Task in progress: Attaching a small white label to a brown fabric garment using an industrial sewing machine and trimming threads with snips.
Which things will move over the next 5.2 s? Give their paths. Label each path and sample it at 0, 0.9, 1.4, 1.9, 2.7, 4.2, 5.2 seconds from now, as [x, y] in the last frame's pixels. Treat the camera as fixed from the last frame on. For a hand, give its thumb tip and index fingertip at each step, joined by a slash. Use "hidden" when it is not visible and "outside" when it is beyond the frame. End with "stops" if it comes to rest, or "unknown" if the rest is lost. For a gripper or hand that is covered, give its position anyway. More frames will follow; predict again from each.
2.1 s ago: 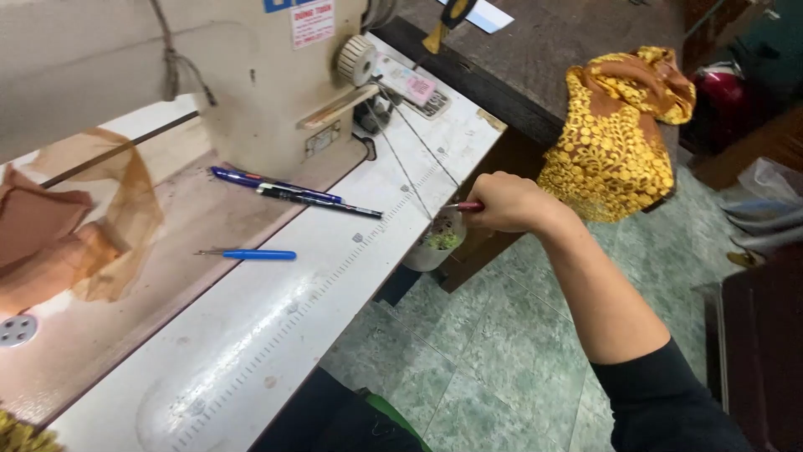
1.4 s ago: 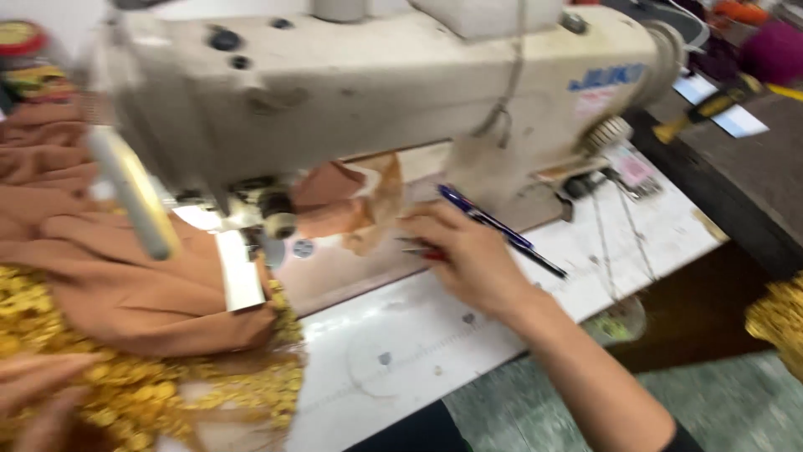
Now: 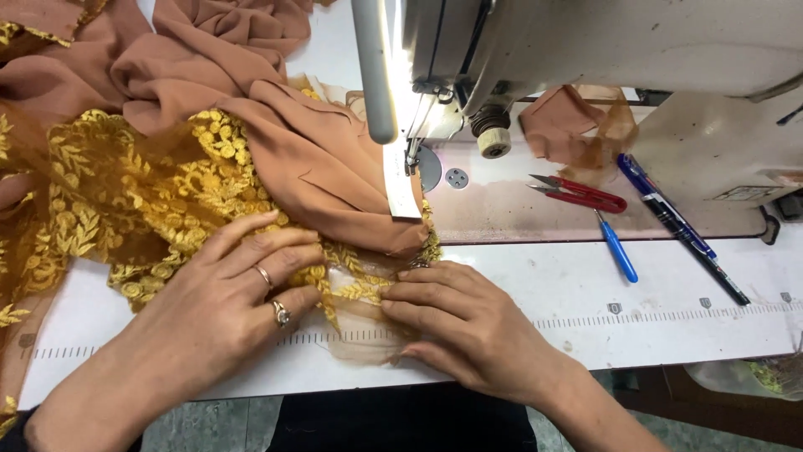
brown garment with gold lace: [238, 163] [254, 186] [270, 159] [250, 153] [249, 158] [251, 151] [255, 155]
left hand: [297, 305]/[313, 292] [323, 307]/[286, 315] [252, 247]/[249, 203] [288, 265]/[342, 220] [388, 297]/[386, 297] [374, 202]/[349, 206] [397, 261]/[406, 242]
right hand: [401, 348]/[383, 308] [424, 351]/[411, 321] [426, 334]/[391, 308] [442, 304]/[424, 287] [425, 305]/[416, 283] [441, 266]/[431, 224] [450, 290]/[435, 261]

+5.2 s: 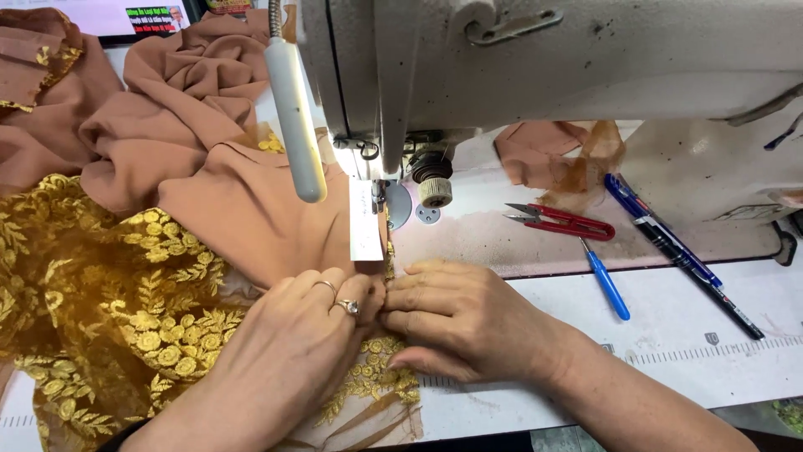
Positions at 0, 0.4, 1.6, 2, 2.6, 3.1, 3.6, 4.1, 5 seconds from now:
brown garment with gold lace: [201, 213] [210, 212] [206, 219] [201, 219] [194, 234] [198, 244] [204, 240] [206, 243] [209, 248]
left hand: [353, 316]/[363, 295] [360, 300]/[365, 275] [367, 316]/[378, 274] [377, 318]/[371, 294] [318, 354]/[332, 346] [362, 379]/[395, 343] [405, 408]/[394, 396] [405, 448]/[389, 409] [410, 439]/[411, 432]
right hand: [389, 364]/[382, 324] [392, 362]/[392, 329] [402, 325]/[396, 316] [419, 300]/[382, 293] [396, 311]/[379, 302] [401, 313]/[382, 301] [399, 309]/[384, 305] stops

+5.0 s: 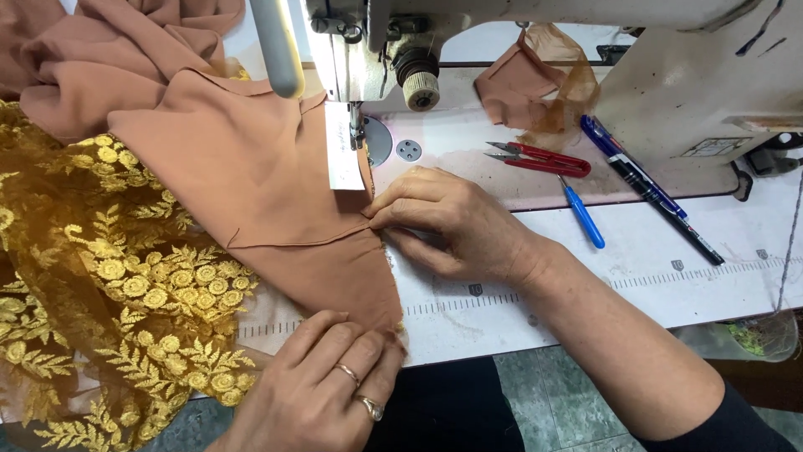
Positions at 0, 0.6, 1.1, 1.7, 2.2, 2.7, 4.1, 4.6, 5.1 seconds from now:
brown garment with gold lace: [173, 151] [161, 141] [167, 126] [161, 127] [165, 128] [167, 127] [167, 126] [167, 124] [171, 114]
left hand: [395, 351]/[396, 347] [343, 314]/[354, 274] [340, 245]/[357, 201] [333, 239]/[363, 201] [327, 237]/[362, 198] [337, 236]/[361, 192] [351, 193]/[360, 171] [347, 189]/[359, 168] [354, 179]/[362, 161]
right hand: [382, 231]/[370, 229] [387, 223]/[369, 221] [388, 213]/[372, 210] [393, 173]/[367, 168] [402, 181]/[377, 180] [393, 197]/[371, 191] [393, 192]/[369, 191] [387, 190]/[369, 192] [389, 182]/[370, 183]

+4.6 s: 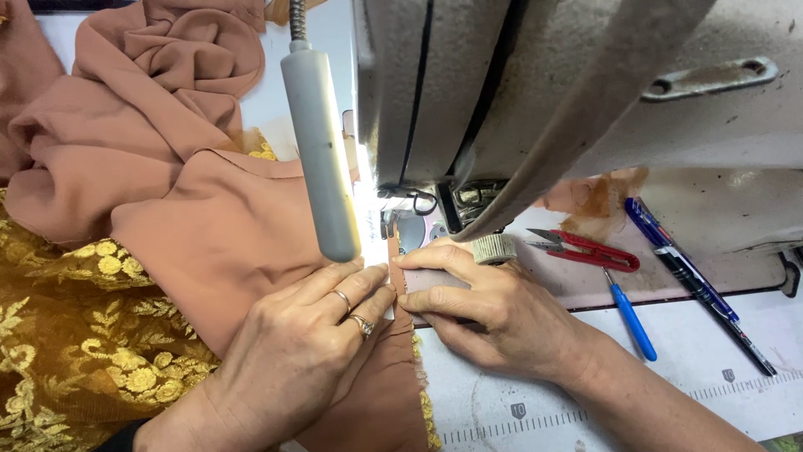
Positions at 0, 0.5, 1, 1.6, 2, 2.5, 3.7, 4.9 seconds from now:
brown garment with gold lace: [178, 245] [184, 228] [183, 207] [185, 201] [196, 219] [184, 260] [185, 283] [202, 306]
small white label: [374, 252] [374, 240] [373, 224] [376, 221] [377, 240] stops
left hand: [382, 309]/[394, 281] [387, 291]/[397, 266] [381, 270]/[391, 249] [390, 259]/[381, 258] [348, 355]/[355, 312] outside/[291, 444] [392, 399]/[402, 393] outside
right hand: [426, 306]/[405, 307] [426, 294]/[405, 293] [425, 275]/[398, 266] [431, 271]/[399, 256] [428, 274]/[403, 260] [424, 405]/[414, 391] [429, 375]/[444, 353] [453, 426]/[439, 417]

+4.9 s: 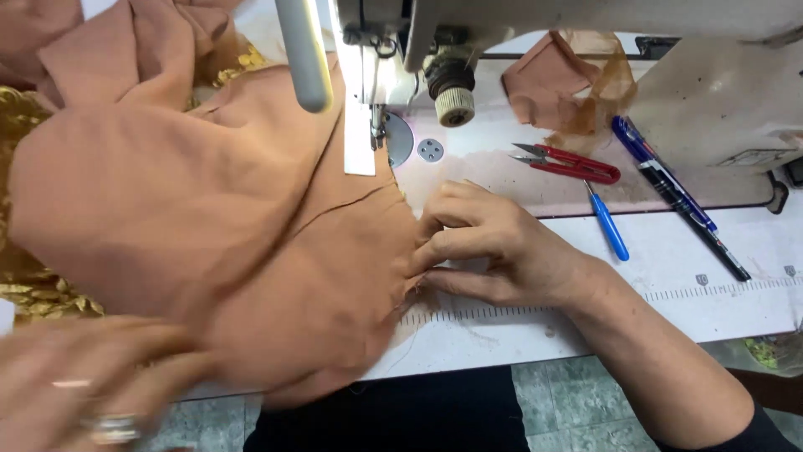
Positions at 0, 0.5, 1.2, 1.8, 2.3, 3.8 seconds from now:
brown garment with gold lace: [201, 169] [219, 172] [233, 189] [195, 157] [178, 145] [209, 172]
left hand: [240, 445]/[265, 333] [404, 274]/[412, 256] [418, 308]/[427, 300] [304, 239]/[307, 232] [320, 232]/[299, 175] [450, 317]/[458, 303]
right hand: [420, 277]/[410, 276] [462, 293]/[452, 265] [435, 352]/[413, 325] [452, 264]/[438, 254] [427, 207]/[408, 194] [510, 358]/[497, 354]

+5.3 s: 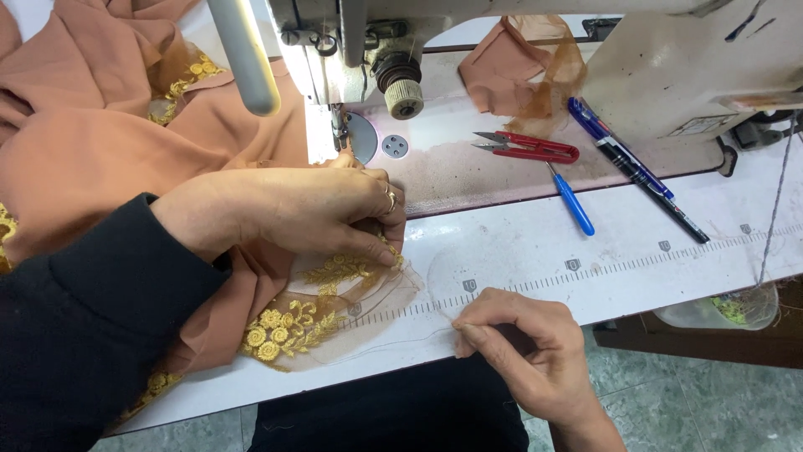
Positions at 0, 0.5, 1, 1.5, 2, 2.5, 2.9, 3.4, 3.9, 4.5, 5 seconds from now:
brown garment with gold lace: [157, 157] [162, 159] [162, 158] [151, 152] [146, 149] [142, 148] [136, 144] [133, 154] [123, 180] [142, 174] [130, 171]
left hand: [394, 271]/[374, 259] [400, 281]/[386, 268] [394, 276]/[392, 264] [385, 259]/[378, 253] [377, 248]/[366, 237] [365, 238]/[366, 230] [361, 233]/[363, 230] [353, 223]/[376, 191] [304, 259]/[297, 255] [354, 216]/[321, 210] [347, 211]/[319, 205]
right hand: [466, 326]/[456, 332] [467, 325]/[455, 328] [468, 324]/[455, 331] [465, 324]/[452, 331] [459, 325]/[449, 332] [457, 327]/[448, 333] [450, 327]/[445, 333] [449, 334]/[443, 341] [404, 368]/[394, 369] [389, 363]/[378, 371] [392, 358]/[381, 368]

